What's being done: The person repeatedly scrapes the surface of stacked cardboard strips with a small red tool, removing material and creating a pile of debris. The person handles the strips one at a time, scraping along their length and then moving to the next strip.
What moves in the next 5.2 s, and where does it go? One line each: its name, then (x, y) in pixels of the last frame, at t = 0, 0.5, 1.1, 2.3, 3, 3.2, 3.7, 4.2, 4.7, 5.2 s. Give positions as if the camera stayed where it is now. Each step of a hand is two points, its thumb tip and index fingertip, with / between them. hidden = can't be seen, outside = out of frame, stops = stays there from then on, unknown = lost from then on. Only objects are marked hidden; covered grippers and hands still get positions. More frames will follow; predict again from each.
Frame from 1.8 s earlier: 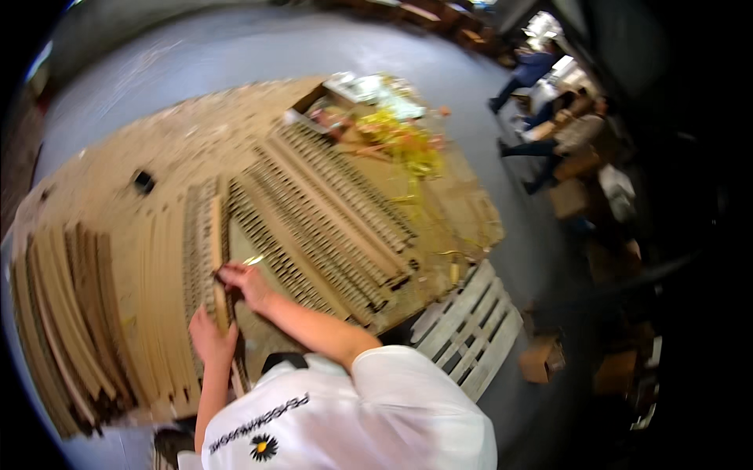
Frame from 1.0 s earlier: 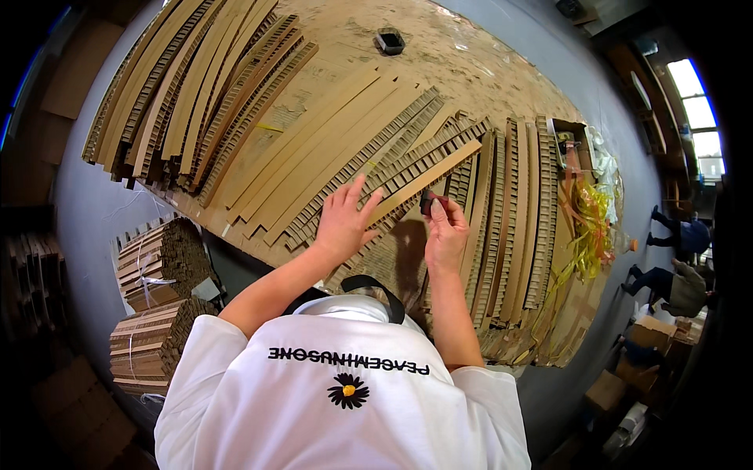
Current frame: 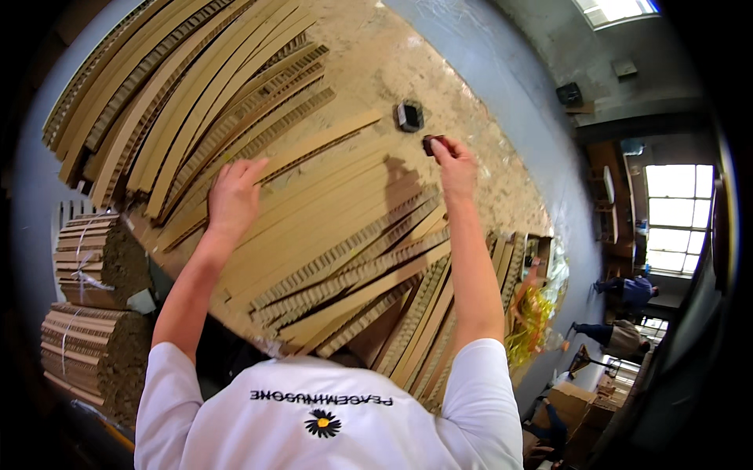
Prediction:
small red hand stamp: (431, 145) (416, 117) (428, 106) (339, 157) (337, 157) (337, 157) (362, 129) (348, 167) stops
honeycomb cardboard strip: (277, 162) (279, 175) stops
left hand: (254, 185)/(265, 160) (264, 203)/(270, 185) (280, 203)/(275, 184) (277, 198)/(274, 186) (277, 198)/(273, 186) (276, 198)/(274, 186) (274, 195)/(272, 187) (274, 196)/(269, 190) (275, 197)/(269, 189) (275, 217)/(269, 187)
right hand: (434, 142)/(435, 139) (411, 117)/(416, 114) (427, 103)/(432, 100) (350, 156)/(341, 149) (343, 157)/(339, 151) (342, 157)/(339, 151) (363, 139)/(357, 123) (356, 169)/(350, 161) stops

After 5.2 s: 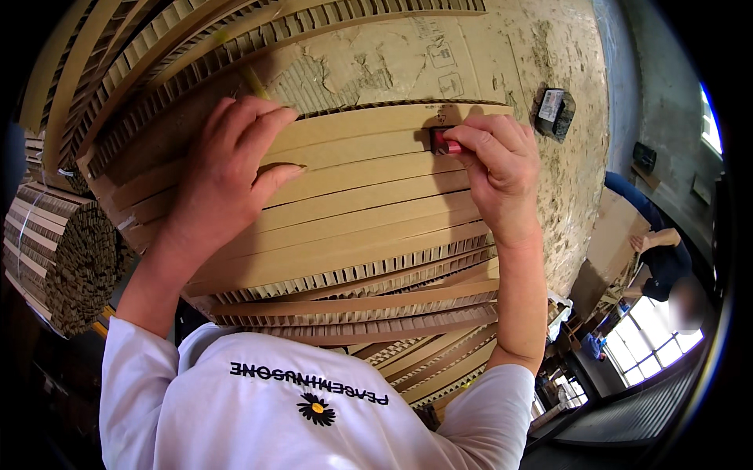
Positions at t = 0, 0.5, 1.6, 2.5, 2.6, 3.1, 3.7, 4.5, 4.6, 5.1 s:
small red hand stamp: (444, 142) (510, 161) (450, 164) (491, 174) (477, 179) (448, 180) (450, 181) (446, 179) (447, 179) (464, 200)
honeycomb cardboard strip: (320, 128) (320, 128) (320, 128) (315, 125) (312, 126) (294, 126) outside hidden hidden hidden
honeycomb cardboard strip: (324, 154) (324, 154) (324, 154) (316, 149) (313, 151) (299, 152) (259, 29) hidden hidden hidden
honeycomb cardboard strip: (328, 180) (328, 180) (328, 180) (319, 174) (317, 176) (305, 175) (268, 63) hidden hidden hidden
honeycomb cardboard strip: (333, 204) (333, 204) (333, 204) (333, 204) (333, 204) (333, 204) (333, 204) (333, 196) (335, 199) (244, 30)
left hand: (285, 170)/(291, 116) (286, 166)/(295, 113) (286, 193)/(296, 121) (282, 167)/(292, 115) (282, 166)/(290, 115) (261, 182)/(256, 121) (197, 99)/(204, 3) (311, 197)/(312, 182) (312, 196)/(313, 183) (277, 88)/(272, 83)
right hand: (451, 146)/(454, 137) (502, 173)/(510, 159) (457, 171)/(456, 161) (492, 184)/(502, 178) (484, 187)/(490, 183) (453, 185)/(456, 180) (451, 186)/(454, 180) (448, 183)/(453, 178) (448, 183)/(453, 178) (472, 203)/(476, 199)

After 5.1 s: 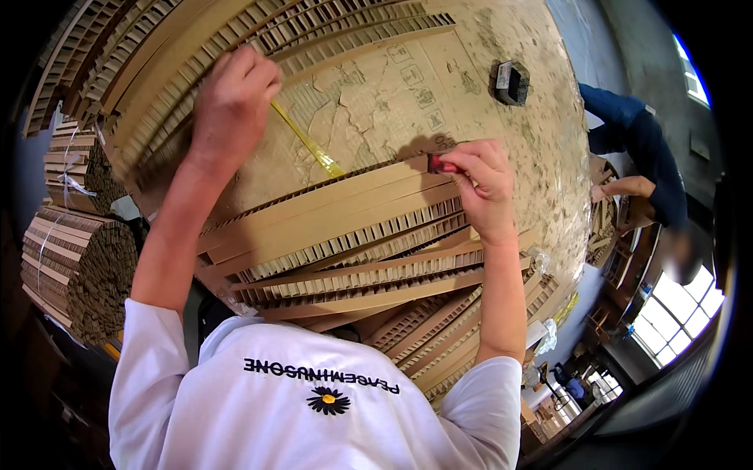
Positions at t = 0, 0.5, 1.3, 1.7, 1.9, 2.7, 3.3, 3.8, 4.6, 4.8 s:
small red hand stamp: (440, 164) (429, 171) (428, 168) (428, 168) (503, 159) (427, 180) (417, 183) (423, 205) (364, 238) (375, 223)
honeycomb cardboard strip: (335, 196) (336, 191) (306, 120) (306, 120) (306, 120) hidden hidden hidden hidden hidden
honeycomb cardboard strip: (340, 213) (340, 213) (345, 184) (347, 185) (335, 127) hidden hidden hidden hidden hidden
honeycomb cardboard strip: (345, 226) (345, 226) (345, 226) (345, 226) (345, 226) (351, 201) (363, 196) hidden hidden hidden
honeycomb cardboard strip: hidden hidden (355, 222) (355, 222) (355, 222) (355, 222) (355, 222) (335, 176) outside (284, 24)
left hand: (281, 93)/(277, 88) (321, 196)/(320, 185) (323, 192)/(321, 186) (325, 188)/(322, 184) (298, 126)/(290, 130) (322, 206)/(321, 199) (317, 198)/(309, 195) (322, 168)/(323, 155) (251, 33)/(256, 9) (309, 265)/(324, 201)
right hand: (448, 168)/(449, 160) (440, 172)/(435, 165) (434, 171)/(433, 164) (434, 172)/(434, 164) (480, 172)/(490, 158) (435, 184)/(434, 177) (419, 185)/(421, 179) (421, 210)/(427, 204) (369, 247)/(372, 238) (379, 226)/(383, 217)

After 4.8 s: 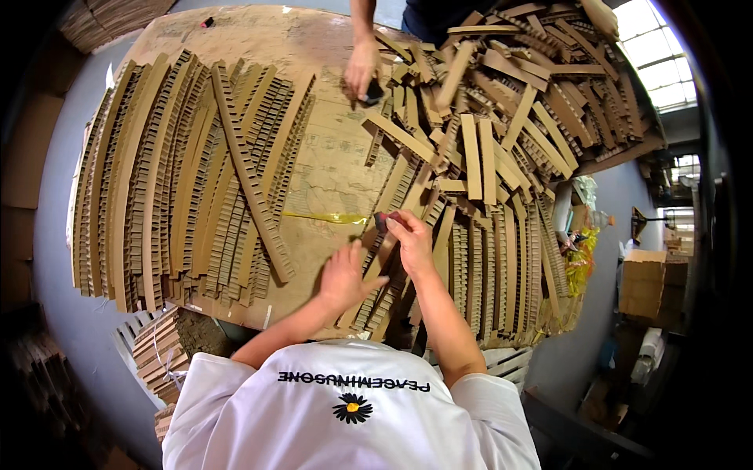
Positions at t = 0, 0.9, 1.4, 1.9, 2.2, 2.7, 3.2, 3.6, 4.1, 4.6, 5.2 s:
small red hand stamp: (384, 222) (435, 142) (432, 211) (414, 223) (393, 202) (388, 120) (410, 136) (416, 159) (385, 204) (378, 217) (389, 192)
honeycomb cardboard strip: (249, 176) (249, 176) (225, 182) hidden hidden hidden hidden hidden hidden hidden hidden
honeycomb cardboard strip: (370, 240) (370, 240) (370, 240) (372, 233) (339, 261) (327, 273) (326, 199) (324, 219) (325, 226) (324, 222) (322, 216)
honeycomb cardboard strip: hidden hidden hidden (385, 237) (352, 263) (340, 272) (336, 201) (342, 216) (331, 233) stops
left hand: (377, 279)/(353, 239) (344, 274)/(317, 247) (274, 242)/(256, 220) (346, 305)/(326, 270) (333, 314)/(314, 282) (315, 343)/(294, 316) (319, 266)/(293, 243) (334, 281)/(313, 255) (331, 297)/(315, 275) (314, 266)/(310, 260) (306, 268)/(305, 256)
right hand: (386, 221)/(385, 216) (439, 137)/(432, 130) (439, 208)/(434, 201) (419, 223)/(414, 216) (398, 197)/(391, 185) (383, 116)/(383, 113) (410, 131)/(407, 124) (416, 157)/(413, 152) (389, 201)/(385, 194) (383, 210)/(378, 204) (393, 187)/(391, 183)

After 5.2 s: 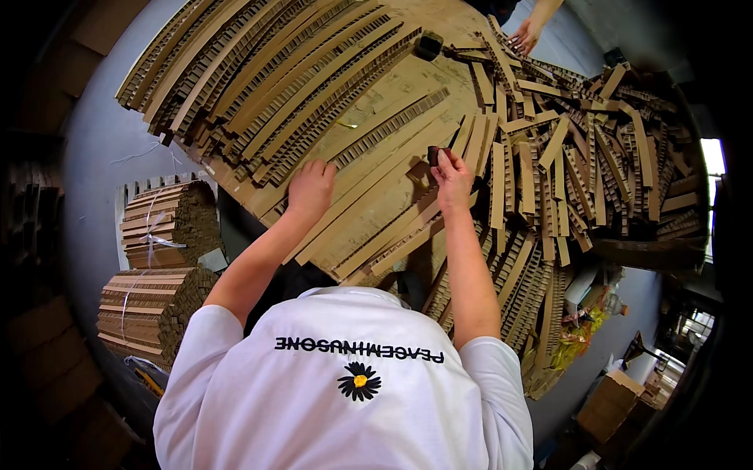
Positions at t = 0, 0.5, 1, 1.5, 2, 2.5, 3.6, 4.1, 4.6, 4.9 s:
small red hand stamp: (434, 155) (433, 152) (404, 161) (450, 61) (436, 50) (434, 55) (386, 126) stops
honeycomb cardboard strip: (365, 143) (348, 142) (353, 147) (353, 147) (364, 139) (352, 144) (346, 156) stops
left hand: (326, 185)/(331, 173) (330, 181)/(334, 172) (352, 205)/(330, 155) (346, 227)/(331, 182) (325, 176)/(329, 160) (320, 165)/(328, 149) (334, 170)/(329, 148) stops
right hand: (441, 151)/(440, 149) (441, 149)/(440, 147) (407, 154)/(408, 150) (448, 58)/(453, 56) (431, 49)/(435, 46) (436, 54)/(436, 54) (394, 127)/(385, 120) (396, 126)/(383, 120) (387, 129)/(381, 121) (388, 128)/(381, 123)

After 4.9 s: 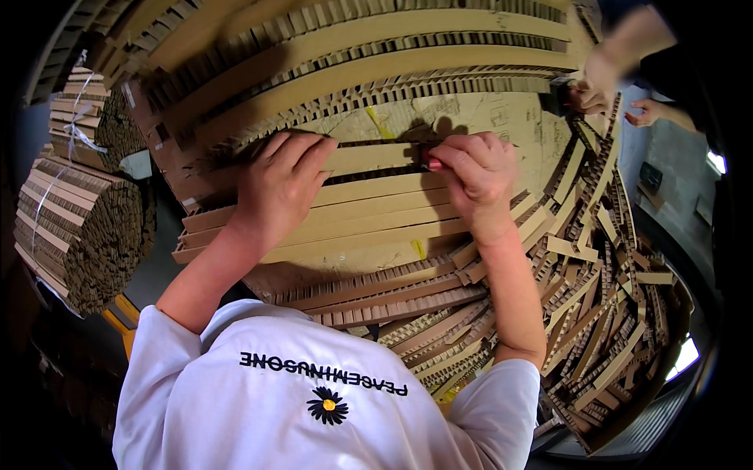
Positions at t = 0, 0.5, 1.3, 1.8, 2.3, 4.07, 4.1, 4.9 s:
small red hand stamp: (431, 159) (521, 200) (436, 183) (435, 182) (432, 185) (439, 201) stops
honeycomb cardboard strip: (351, 160) (369, 8) (350, 75) (350, 75) (350, 75) hidden hidden hidden
honeycomb cardboard strip: (351, 192) (351, 192) (358, 185) (357, 185) (352, 30) hidden hidden hidden
honeycomb cardboard strip: (353, 210) (353, 210) (353, 210) (353, 210) (365, 186) (369, 201) (369, 201) hidden
honeycomb cardboard strip: (355, 227) (355, 227) (355, 227) (355, 227) (355, 227) (355, 227) (355, 227) (370, 201)
left hand: (319, 174)/(332, 143) (258, 72)/(279, 1) (334, 194)/(339, 176) (335, 200)/(339, 178) (346, 190)/(342, 182) (348, 203)/(348, 196) stops
right hand: (438, 162)/(437, 154) (519, 207)/(528, 201) (441, 187)/(444, 178) (443, 184)/(442, 177) (437, 191)/(438, 182) (446, 204)/(446, 195) stops

